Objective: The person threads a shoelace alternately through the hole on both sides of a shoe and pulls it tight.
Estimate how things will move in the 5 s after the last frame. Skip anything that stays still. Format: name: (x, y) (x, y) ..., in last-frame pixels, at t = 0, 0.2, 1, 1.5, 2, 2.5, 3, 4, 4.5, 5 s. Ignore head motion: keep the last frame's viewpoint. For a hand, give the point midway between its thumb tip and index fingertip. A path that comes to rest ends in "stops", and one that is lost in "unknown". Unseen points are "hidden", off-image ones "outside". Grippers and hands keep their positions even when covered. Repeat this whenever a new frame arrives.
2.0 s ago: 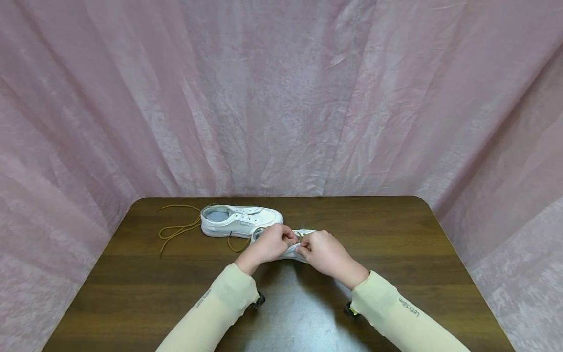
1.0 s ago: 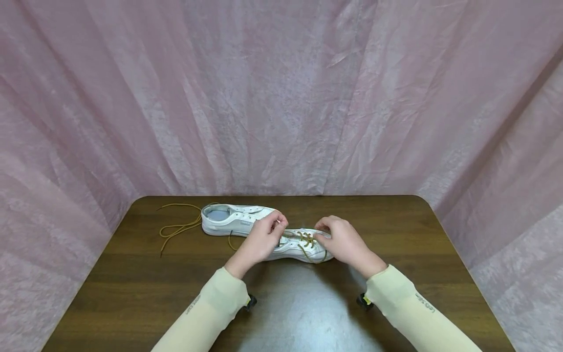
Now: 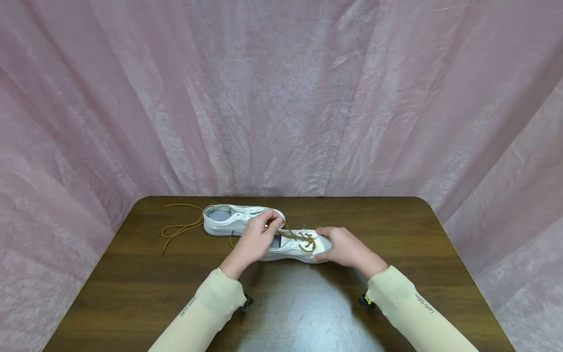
mustard-yellow shoelace: (303, 239) (301, 237) (293, 237) (292, 236) (293, 236) (293, 236) (292, 236) (301, 233) (299, 231) (289, 238)
left hand: (281, 221) (283, 221) (268, 211) (257, 204) (259, 206) (260, 216) (255, 203) (302, 240) (298, 241) (286, 221)
right hand: (311, 244) (311, 244) (312, 244) (311, 244) (312, 244) (311, 244) (311, 244) (299, 226) (297, 229) (288, 238)

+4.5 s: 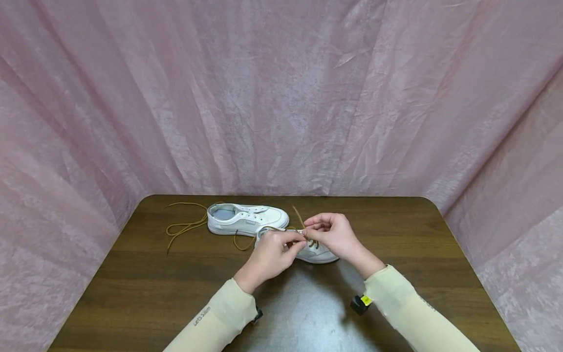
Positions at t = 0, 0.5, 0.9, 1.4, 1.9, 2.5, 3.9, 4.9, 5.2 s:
mustard-yellow shoelace: (303, 231) (293, 238) (291, 234) (295, 239) (296, 240) (296, 240) (298, 239) stops
left hand: (302, 241) (290, 221) (285, 218) (285, 226) (285, 240) (286, 242) (290, 233) (288, 239) (288, 241)
right hand: (301, 229) (292, 238) (292, 235) (298, 228) (294, 232) stops

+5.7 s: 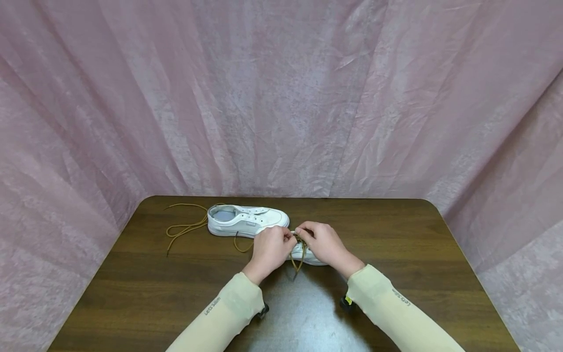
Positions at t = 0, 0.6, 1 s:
left hand: (288, 240) (288, 237) (280, 230)
right hand: (293, 232) (299, 224) (314, 207)

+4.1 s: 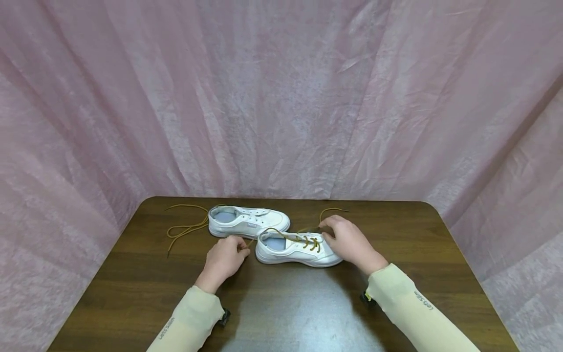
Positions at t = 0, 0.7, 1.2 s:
left hand: (247, 250) (291, 237) (277, 240)
right hand: (319, 229) (290, 232) (310, 215)

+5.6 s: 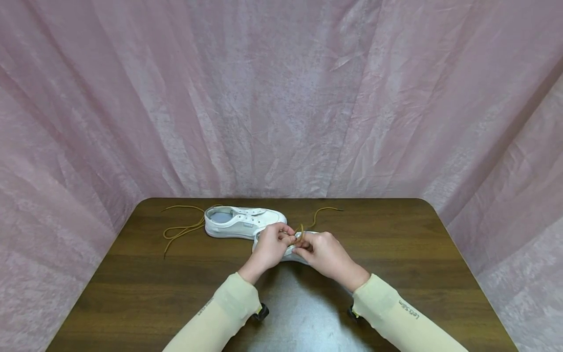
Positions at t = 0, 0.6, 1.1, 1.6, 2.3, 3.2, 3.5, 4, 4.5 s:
left hand: (292, 235) (291, 235) (290, 238) (280, 231) (261, 231) (260, 231) (260, 231) (252, 228) (241, 231)
right hand: (292, 249) (292, 249) (293, 254) (304, 238) (307, 248) (293, 240) (280, 261) (288, 242) (292, 249)

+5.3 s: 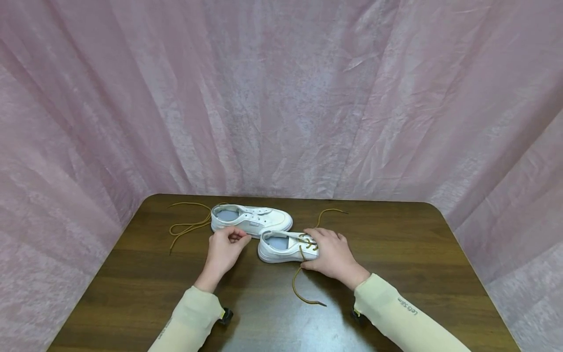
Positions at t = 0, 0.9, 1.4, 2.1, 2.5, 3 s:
white sneaker: (300, 248) (329, 227) (328, 214) (328, 207) (329, 206) (335, 207)
mustard-yellow shoelace: (304, 242) (337, 228) (335, 211) (334, 206) stops
left hand: (246, 236) (246, 236) (244, 235) (244, 235) (240, 232) (233, 242)
right hand: (301, 247) (332, 226) (333, 213) (331, 208) (328, 203) (274, 215)

